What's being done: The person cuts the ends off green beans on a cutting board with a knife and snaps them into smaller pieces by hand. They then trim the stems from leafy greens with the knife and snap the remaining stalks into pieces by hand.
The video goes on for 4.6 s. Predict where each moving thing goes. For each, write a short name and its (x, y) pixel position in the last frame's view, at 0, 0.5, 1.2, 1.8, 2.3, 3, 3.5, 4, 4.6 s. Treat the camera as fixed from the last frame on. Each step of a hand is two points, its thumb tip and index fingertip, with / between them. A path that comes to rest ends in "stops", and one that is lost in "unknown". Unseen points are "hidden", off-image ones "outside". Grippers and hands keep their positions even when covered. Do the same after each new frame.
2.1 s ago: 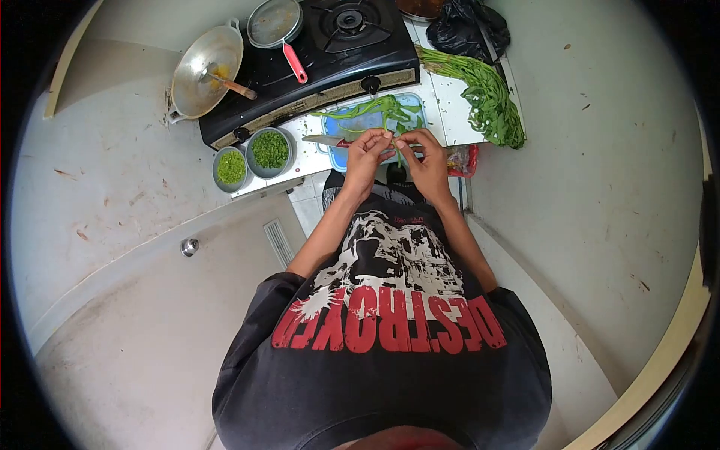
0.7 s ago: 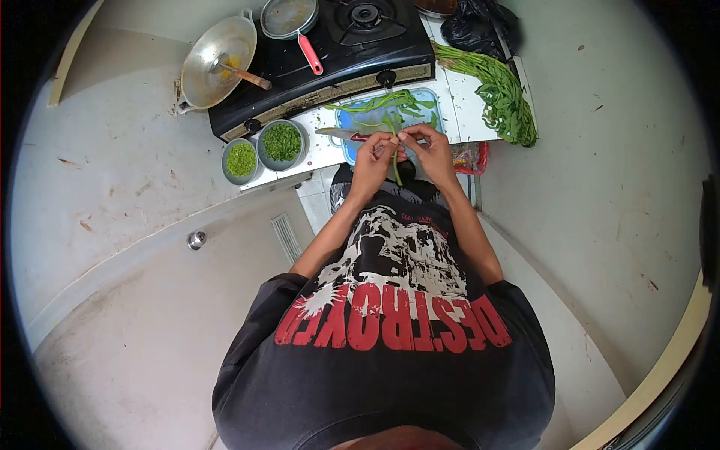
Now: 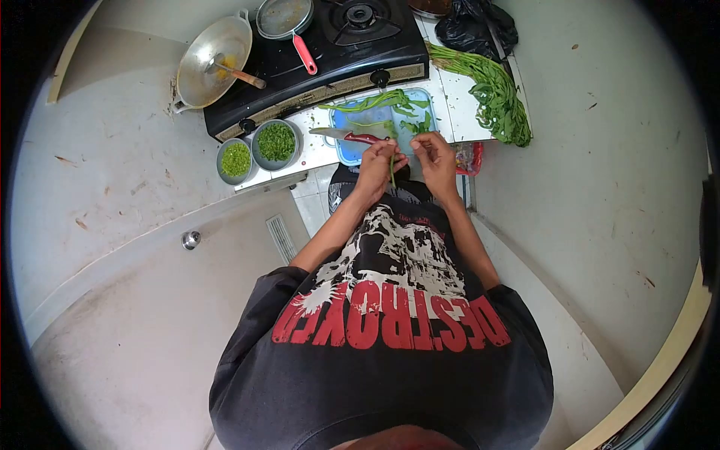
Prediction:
thin green vegetable stem: (391, 163) (375, 152) (398, 138) (401, 143) (400, 143) (377, 143) (399, 131) (400, 134) (360, 142)
left hand: (394, 142)/(398, 143) (376, 136)/(381, 135) (399, 142)/(400, 139) (398, 134)/(402, 135) (394, 129)/(399, 132) (377, 130)/(381, 127) (396, 135)/(398, 131) (395, 137)/(395, 137) (354, 129)/(357, 128)
right hand: (413, 144)/(414, 141) (433, 136)/(437, 133) (404, 133)/(401, 129) (408, 132)/(405, 130) (407, 131)/(408, 128) (431, 140)/(434, 137) (402, 132)/(399, 126) (401, 135)/(405, 132) (430, 130)/(429, 126)

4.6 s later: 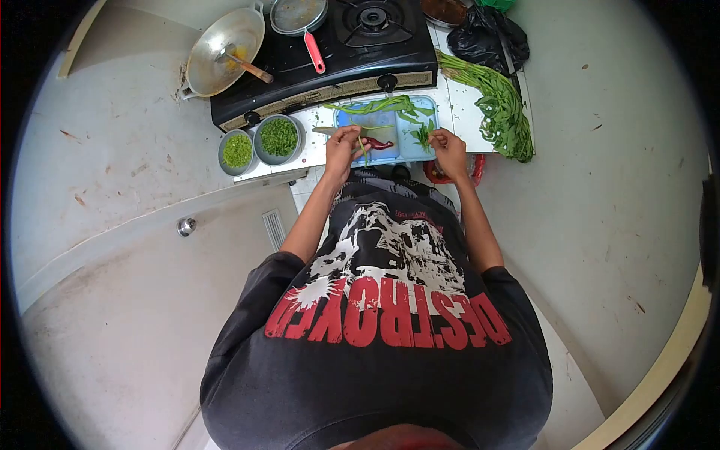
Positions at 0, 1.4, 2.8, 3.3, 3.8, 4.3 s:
thin green vegetable stem: (361, 144) (368, 129) hidden hidden hidden hidden
long leafy green stalk: (382, 105) (375, 101) (378, 96) (386, 107) (382, 110) (356, 118)
left hand: (357, 131)/(359, 130) (346, 121)/(352, 106) (368, 85)/(368, 84) (372, 90)/(375, 93) (374, 95)/(375, 96) (344, 98)/(347, 97)
right hand: (432, 138)/(431, 134) (385, 122)/(384, 120) (405, 142)/(401, 132) (419, 140)/(421, 129) (416, 149)/(415, 141) (449, 129)/(453, 125)

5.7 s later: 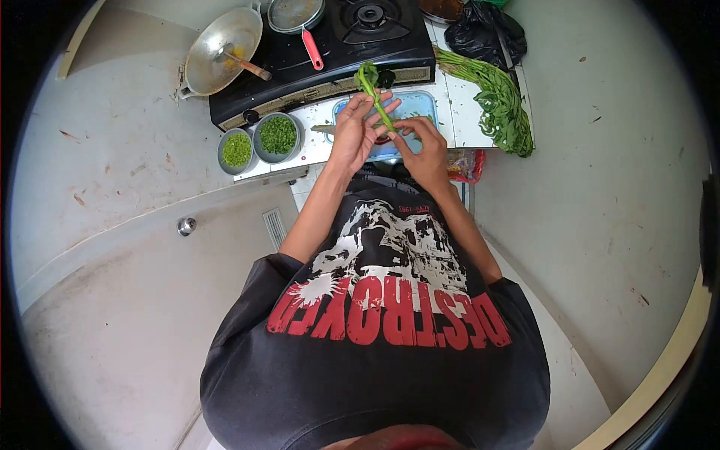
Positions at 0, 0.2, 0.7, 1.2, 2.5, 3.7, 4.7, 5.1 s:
long leafy green stalk: (378, 103) (375, 105) (372, 112) (362, 117) (387, 108) (353, 119) (390, 109) (396, 116)
left hand: (370, 97)/(378, 95) (366, 99)/(373, 96) (363, 106)/(371, 102) (346, 108)/(351, 102) (384, 118)/(394, 113) (338, 110)/(353, 101) (390, 116)/(388, 109) (394, 119)/(393, 115)
right hand: (395, 134)/(399, 122) (395, 132)/(399, 127) (401, 134)/(405, 132) (419, 129)/(422, 128) (398, 131)/(397, 130) (428, 117)/(432, 118) (398, 124)/(402, 118) (402, 128)/(406, 126)

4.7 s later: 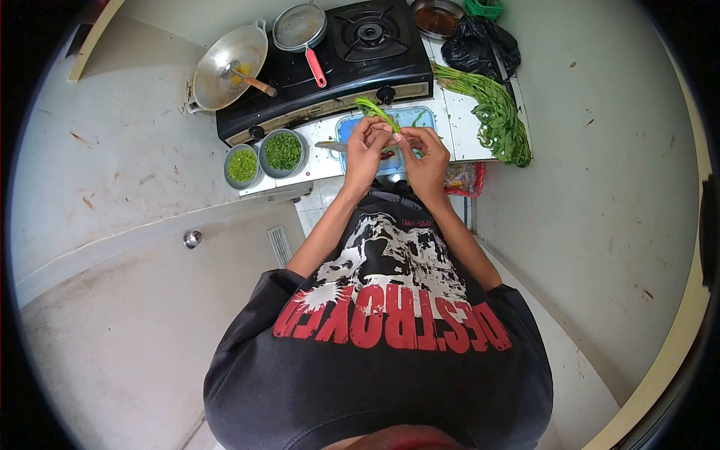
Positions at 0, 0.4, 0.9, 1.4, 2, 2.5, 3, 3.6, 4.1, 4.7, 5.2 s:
long leafy green stalk: (390, 123) (396, 129) (400, 134) (366, 143) (352, 141) (385, 136) (383, 135) (354, 141) (352, 138) (363, 143) (335, 164)
left hand: (391, 129)/(388, 123) (394, 132)/(394, 129) (399, 134)/(401, 131) (361, 125)/(375, 126) (344, 129)/(350, 124) (380, 132)/(385, 122) (377, 135)/(384, 135) (345, 126)/(355, 123) (342, 129)/(350, 122) (363, 149)/(365, 139) (332, 156)/(346, 154)
right hand: (398, 137)/(402, 131) (402, 141)/(406, 139) (408, 144)/(412, 140) (441, 119)/(445, 118) (409, 148)/(416, 137) (387, 133)/(388, 130) (388, 141)/(394, 141) (418, 123)/(422, 122) (426, 155)/(431, 154) (368, 144)/(373, 138) (337, 172)/(341, 165)

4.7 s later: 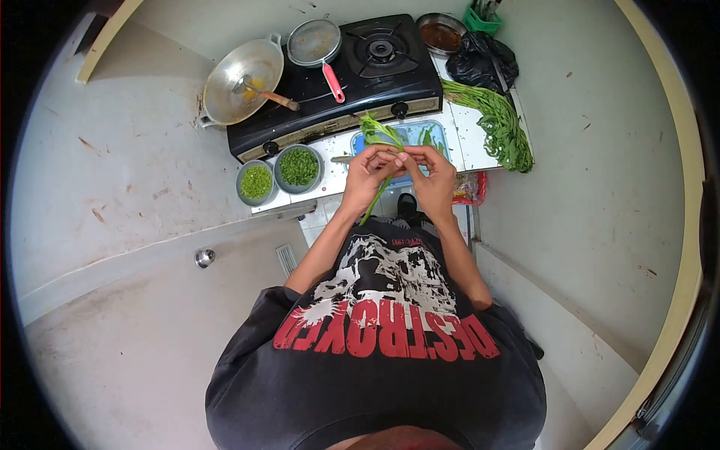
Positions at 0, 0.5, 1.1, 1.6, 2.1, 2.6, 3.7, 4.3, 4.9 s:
long leafy green stalk: (397, 155) (372, 176) (375, 184) (358, 165) (377, 154) (390, 141) (355, 135) (357, 142) (368, 131)
left hand: (398, 161)/(398, 152) (368, 168)/(380, 166) (374, 167)/(387, 165) (352, 152)/(361, 149) (372, 144)/(375, 140) (390, 143)/(391, 142) (350, 135)/(361, 135) (352, 140)/(357, 136) (363, 143)/(371, 127)
right hand: (403, 156)/(406, 150) (376, 183)/(380, 176) (387, 206)/(391, 201) (449, 155)/(450, 149) (439, 170)/(440, 164) (396, 151)/(395, 143) (412, 169)/(413, 165) (433, 168)/(438, 164) (369, 134)/(376, 126)

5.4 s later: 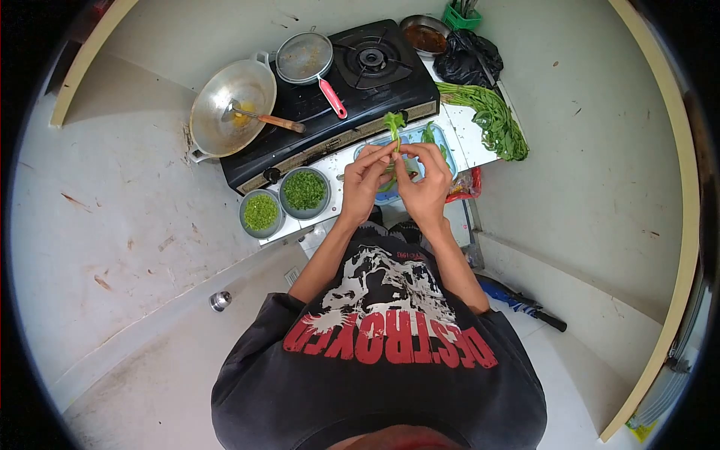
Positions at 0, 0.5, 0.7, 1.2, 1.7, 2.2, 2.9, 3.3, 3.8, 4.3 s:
long leafy green stalk: (396, 146) (390, 158) (393, 164) (405, 161) (409, 161) (373, 147) (372, 153) (390, 154) (390, 160) (379, 164)
left hand: (386, 159)/(395, 143) (390, 154)/(396, 146) (390, 153)/(398, 145) (408, 166)/(406, 142) (414, 174)/(403, 139) (370, 155)/(368, 142) (366, 155)/(371, 151) (389, 159)/(391, 153) (383, 163)/(389, 160) (376, 161)/(381, 159)
right hand: (399, 156)/(405, 149) (401, 165)/(401, 158) (403, 171)/(402, 164) (421, 164)/(420, 160) (418, 168)/(419, 164) (449, 152)/(448, 151) (422, 153)/(424, 147) (395, 151)/(397, 147) (396, 164)/(398, 161) (423, 166)/(424, 162)

